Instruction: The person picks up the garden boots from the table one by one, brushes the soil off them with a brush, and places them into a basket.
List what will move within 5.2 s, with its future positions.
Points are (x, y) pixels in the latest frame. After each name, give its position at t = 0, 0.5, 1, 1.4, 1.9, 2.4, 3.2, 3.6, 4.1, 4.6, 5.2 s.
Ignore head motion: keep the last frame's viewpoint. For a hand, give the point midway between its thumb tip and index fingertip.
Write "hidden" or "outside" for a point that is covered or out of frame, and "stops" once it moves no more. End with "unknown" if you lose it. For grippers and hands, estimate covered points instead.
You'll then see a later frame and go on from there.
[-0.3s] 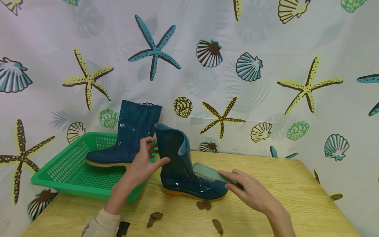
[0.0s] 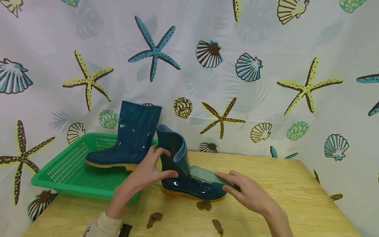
dark blue rubber boot: (182, 169) (183, 169) (182, 168) (184, 167) (181, 165) (173, 175) (188, 176) (192, 159) (193, 156) (198, 156) (200, 160)
green scrub brush: (211, 177) (210, 177) (209, 176) (214, 175) (216, 175) (215, 175) (220, 172) (228, 165) (228, 164) (228, 165) (227, 169)
brown soil clump: hidden hidden hidden hidden hidden hidden hidden (209, 111) (220, 119) (225, 135) (224, 144)
left hand: (176, 162) (183, 160) (180, 157) (178, 157) (171, 149) (168, 145) (184, 143) (188, 129) (192, 128) (193, 131) (194, 137)
right hand: (217, 178) (216, 178) (214, 176) (219, 176) (221, 176) (221, 176) (226, 173) (232, 167) (233, 165) (233, 166) (233, 169)

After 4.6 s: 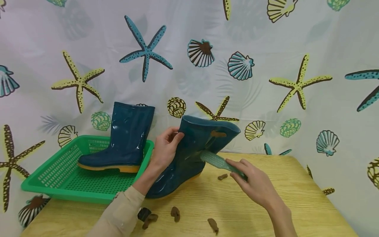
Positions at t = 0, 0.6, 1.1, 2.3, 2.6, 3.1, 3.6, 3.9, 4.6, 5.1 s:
dark blue rubber boot: (191, 156) (194, 160) (191, 165) (188, 168) stops
green scrub brush: (222, 164) (221, 168) (218, 169) (216, 164) (216, 164) (222, 154) (223, 152) (217, 159) (223, 151) (220, 159)
brown soil clump: (218, 134) (217, 143) (212, 149) (202, 148) (201, 147) (197, 144) (198, 142) stops
left hand: (186, 131) (187, 136) (182, 142) (174, 148) stops
right hand: (227, 165) (226, 168) (223, 170) (222, 166) (222, 166) (228, 158) (229, 157) (223, 162) (229, 156) (226, 162)

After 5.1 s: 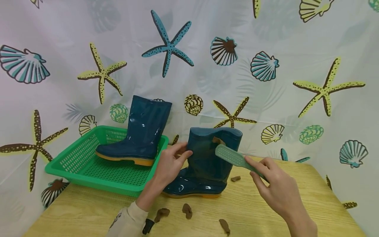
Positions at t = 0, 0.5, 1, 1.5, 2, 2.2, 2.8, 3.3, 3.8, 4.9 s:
green scrub brush: (239, 160) (242, 152) (234, 161) (235, 157) (231, 167) (238, 158) (236, 162) (239, 159) (234, 170) (239, 160)
brown soil clump: (218, 140) (218, 142) (218, 143) (219, 147) (220, 151) (219, 149) (218, 145) (218, 148) (218, 152) hidden
right hand: (245, 164) (248, 159) (241, 164) (243, 162) (239, 167) (245, 163) (243, 165) (246, 163) (241, 170) (246, 164)

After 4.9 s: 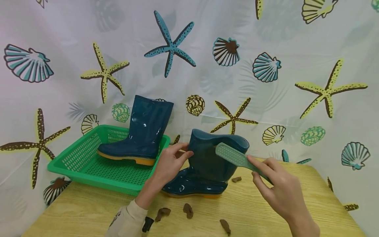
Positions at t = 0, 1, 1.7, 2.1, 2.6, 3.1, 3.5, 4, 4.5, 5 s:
dark blue rubber boot: (207, 167) (206, 167) (206, 167) (206, 167) (206, 167) (206, 167) (207, 167) (208, 168) (214, 164) (223, 153)
green scrub brush: (241, 160) (239, 164) (239, 163) (236, 167) (235, 169) (239, 166) (242, 160) (242, 159) (246, 157) (249, 154)
brown soil clump: hidden (220, 145) (219, 145) (214, 160) (207, 180) (200, 202) stops
left hand: (194, 147) (194, 147) (193, 147) (193, 147) (194, 147) (194, 146) (196, 160) (195, 168) (200, 161) (204, 149)
right hand: (248, 165) (246, 167) (247, 166) (245, 169) (242, 172) (247, 168) (249, 164) (249, 164) (252, 161) (255, 160)

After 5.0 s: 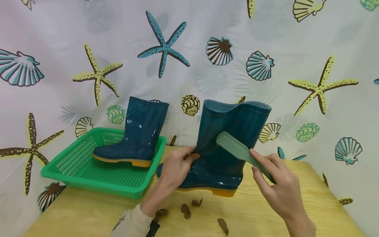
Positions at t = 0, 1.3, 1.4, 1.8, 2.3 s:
dark blue rubber boot: (218, 153) (123, 144) (123, 145) (120, 150) hidden
green scrub brush: (243, 153) (229, 169) (231, 170) (243, 174) hidden
left hand: (200, 149) (112, 137) (112, 140) (113, 146) unknown
right hand: (249, 159) (235, 171) (237, 173) (249, 178) unknown

